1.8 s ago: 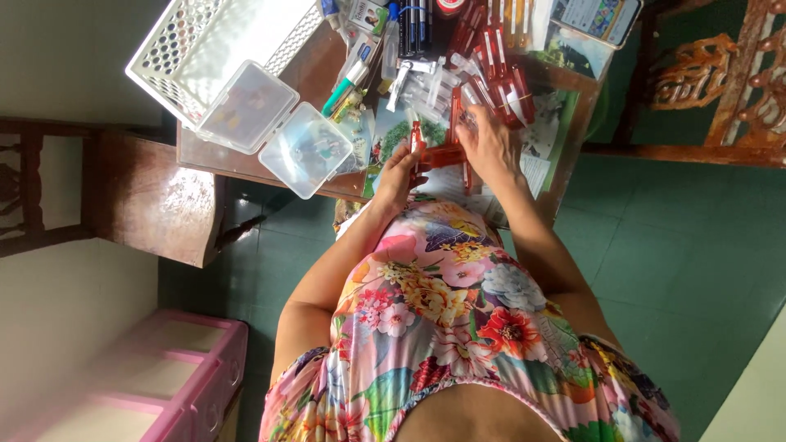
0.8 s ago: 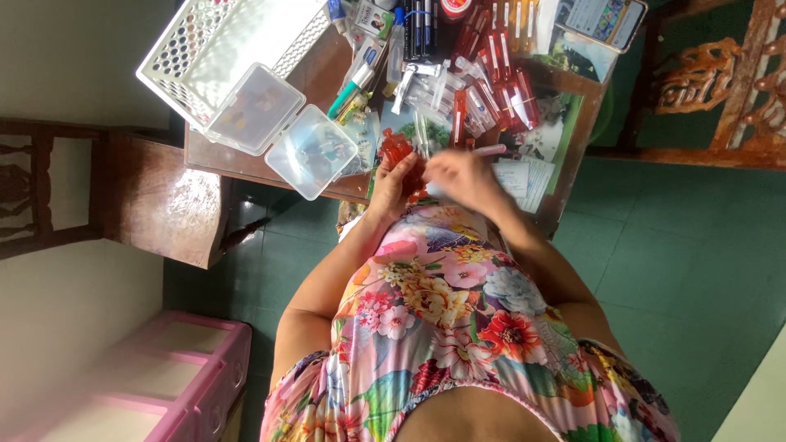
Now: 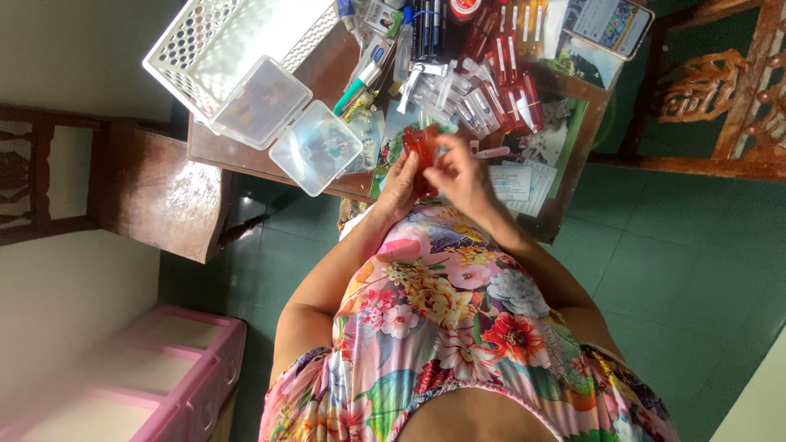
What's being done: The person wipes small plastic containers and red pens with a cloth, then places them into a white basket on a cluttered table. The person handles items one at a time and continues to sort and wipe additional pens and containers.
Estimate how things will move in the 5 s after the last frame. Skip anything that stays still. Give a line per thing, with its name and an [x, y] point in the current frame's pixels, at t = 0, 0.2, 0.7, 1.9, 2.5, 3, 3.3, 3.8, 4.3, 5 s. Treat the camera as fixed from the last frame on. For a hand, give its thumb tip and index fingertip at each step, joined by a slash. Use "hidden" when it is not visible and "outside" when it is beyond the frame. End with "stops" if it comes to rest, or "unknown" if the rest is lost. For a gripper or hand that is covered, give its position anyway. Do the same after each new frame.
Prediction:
bunch of red pens: [418, 160] [417, 163] [421, 162] [432, 195] [431, 190] [430, 184] [423, 178] [412, 168] [415, 157] [405, 162]
pair of red pens: [506, 58] [506, 58] [506, 58] [506, 58] [506, 58] [506, 58] [506, 58] [505, 62] [436, 142] hidden
left hand: [417, 150]/[424, 153] [430, 158]/[425, 160] [435, 172]/[431, 161] [449, 211]/[451, 188] [448, 210]/[451, 194] [447, 206]/[446, 192] [442, 198]/[436, 187] [426, 176]/[421, 173] [432, 153]/[430, 151] [411, 166]/[412, 156]
right hand: [429, 172]/[439, 140] [445, 167]/[443, 156] [468, 175]/[475, 153] [430, 175]/[421, 158] [422, 179]/[418, 155] [426, 175]/[421, 150] [451, 137]/[457, 120] [510, 75]/[520, 48] [447, 157]/[450, 139] [491, 108]/[489, 103]

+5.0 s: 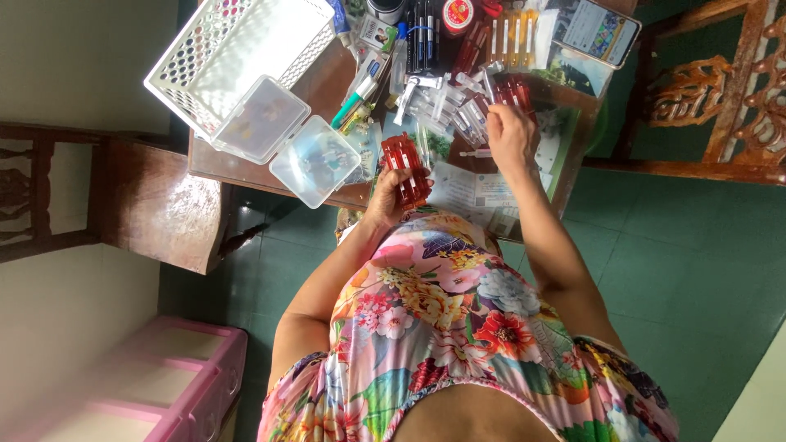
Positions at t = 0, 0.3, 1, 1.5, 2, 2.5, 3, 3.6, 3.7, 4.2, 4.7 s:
patterned cloth with blue trim: hidden hidden hidden hidden outside outside [481, 116] [454, 149] [458, 157] [429, 151] [426, 167]
bunch of red pens: [405, 168] [410, 170] [417, 166] [425, 156] [429, 161] [426, 157] [444, 168] [433, 161] [429, 151] [415, 116] [407, 123]
left hand: [411, 172]/[412, 162] [416, 174]/[417, 164] [430, 171]/[422, 158] [420, 152]/[414, 155] [401, 154]/[408, 154] [392, 143]/[401, 154] [423, 107]/[421, 82] [428, 147]/[429, 113] [418, 146]/[418, 107] [403, 127]/[422, 121] [398, 130]/[420, 104]
right hand: [488, 113]/[486, 108] [479, 122]/[487, 114] [431, 167]/[433, 163] [445, 156]/[447, 140] [549, 4]/outside outside [505, 126]/[514, 82] [471, 139]/[484, 106] [480, 142]/[497, 111] [416, 183]/[421, 153] [423, 171]/[427, 162]

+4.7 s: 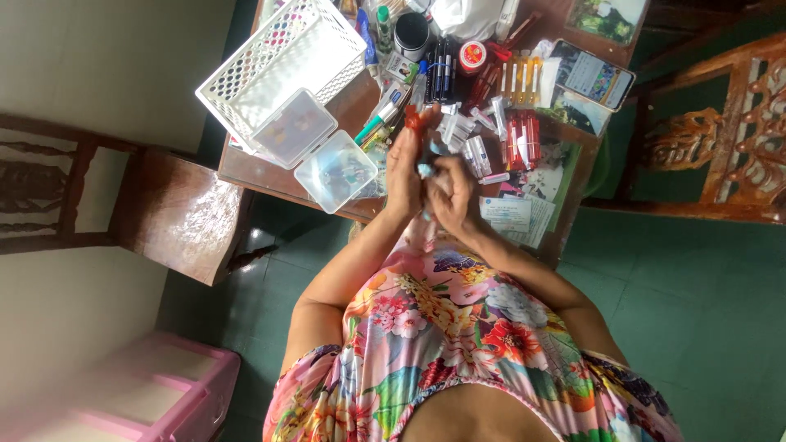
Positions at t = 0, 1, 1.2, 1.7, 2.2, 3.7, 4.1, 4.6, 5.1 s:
patterned cloth with blue trim: [431, 172] [444, 180] [482, 154] [481, 166] [470, 160] [429, 158] [422, 152] [492, 139] [515, 149]
bunch of red pens: [416, 129] [430, 150] [437, 168] [437, 168] [435, 156] [412, 115] [409, 119] [445, 169] [445, 169]
left hand: [408, 131]/[429, 110] [421, 142]/[444, 125] [416, 155]/[418, 142] [411, 176]/[392, 144] [434, 169]/[426, 156] [397, 126]/[417, 98] [394, 132]/[428, 119] [414, 157]/[415, 140] [433, 176]/[424, 161]
right hand: [428, 177]/[432, 168] [446, 141]/[449, 135] [490, 135]/[489, 131] [489, 149]/[491, 142] [465, 160]/[469, 148] [423, 181]/[421, 164] [419, 174]/[418, 162] [504, 120]/[507, 104] [532, 139]/[535, 117]

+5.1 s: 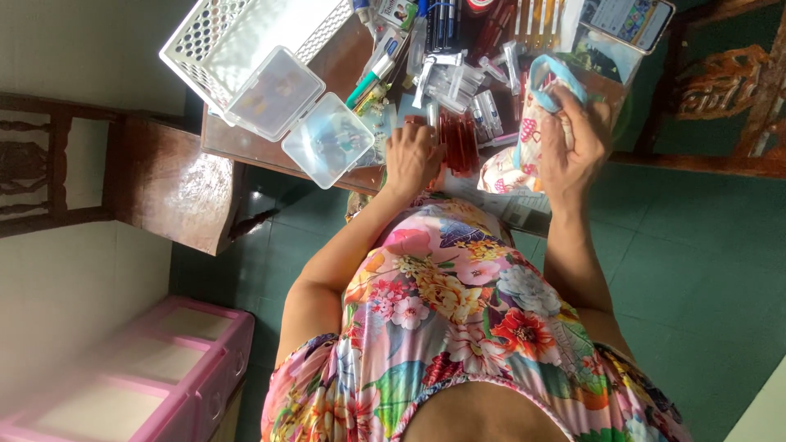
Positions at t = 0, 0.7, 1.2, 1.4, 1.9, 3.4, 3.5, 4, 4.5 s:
patterned cloth with blue trim: [533, 126] [531, 123] [500, 139] [467, 126] [458, 130] [541, 140] [538, 141] [528, 141] [502, 108]
bunch of red pens: [454, 144] [452, 137] [460, 128] [466, 97] [440, 93] [476, 141] [476, 141] [477, 133] hidden
left hand: [440, 150]/[430, 133] [443, 115]/[430, 116] [458, 118]/[459, 122] [453, 106]/[468, 105] [431, 99]/[449, 105] [478, 144]/[467, 101] [475, 138]/[469, 107] [470, 140]/[465, 127] [481, 130]/[489, 106]
right hand: [552, 114]/[557, 87] [548, 116]/[556, 88] [511, 127]/[515, 105] [455, 146]/[460, 122] [453, 149]/[452, 128] [560, 128]/[568, 108] [558, 131]/[565, 111] [540, 129]/[545, 110] [492, 114]/[496, 94]

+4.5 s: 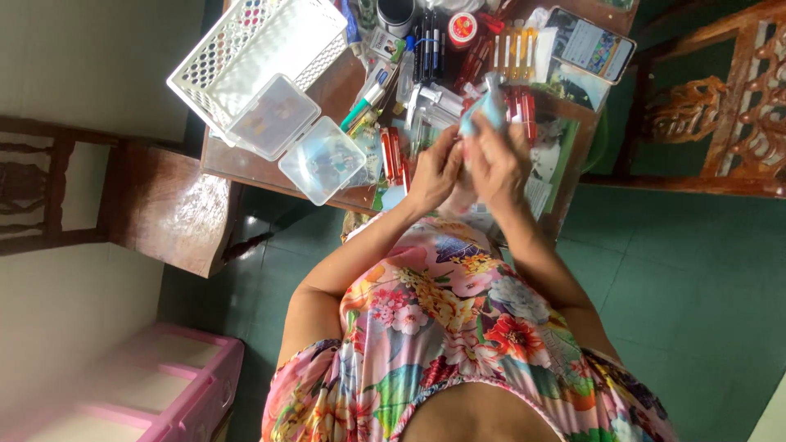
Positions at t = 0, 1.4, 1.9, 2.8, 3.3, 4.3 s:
patterned cloth with blue trim: [481, 129] [504, 104] [449, 130] [442, 127] [537, 140] [486, 170]
bunch of red pens: hidden [457, 148] [428, 138] [419, 121] [442, 151] [403, 149]
left hand: [463, 150]/[470, 128] [441, 149]/[457, 138] [421, 120]/[437, 99] [414, 117]/[430, 110] [440, 145]/[435, 128] [472, 151]/[477, 151]
right hand: [472, 135]/[476, 117] [497, 104]/[497, 94] [435, 161]/[440, 162] [433, 156]/[430, 134] [556, 129]/[565, 102] [482, 165]/[484, 148]

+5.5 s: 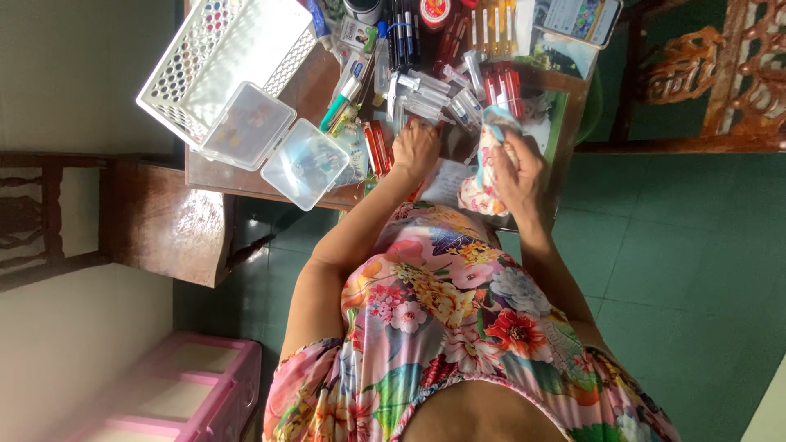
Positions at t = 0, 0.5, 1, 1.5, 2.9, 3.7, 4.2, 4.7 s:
patterned cloth with blue trim: [489, 166] [468, 147] [442, 155] [436, 179] [473, 165] [456, 159] [443, 160] [441, 161]
dark red pen: hidden hidden hidden hidden hidden [475, 87] [442, 97] [436, 108]
left hand: [434, 136]/[426, 137] [461, 129]/[464, 123] [431, 126]/[442, 110] [425, 123]/[433, 124] [497, 1]/outside [466, 100]/[470, 69] [435, 118]/[438, 87] [428, 119]/[445, 119]
right hand: [494, 151]/[496, 136] [465, 144]/[468, 122] [440, 148]/[438, 139] [430, 158]/[433, 157] [479, 149]/[478, 140] [464, 144]/[466, 122] [445, 146]/[446, 135] [436, 152]/[442, 137]

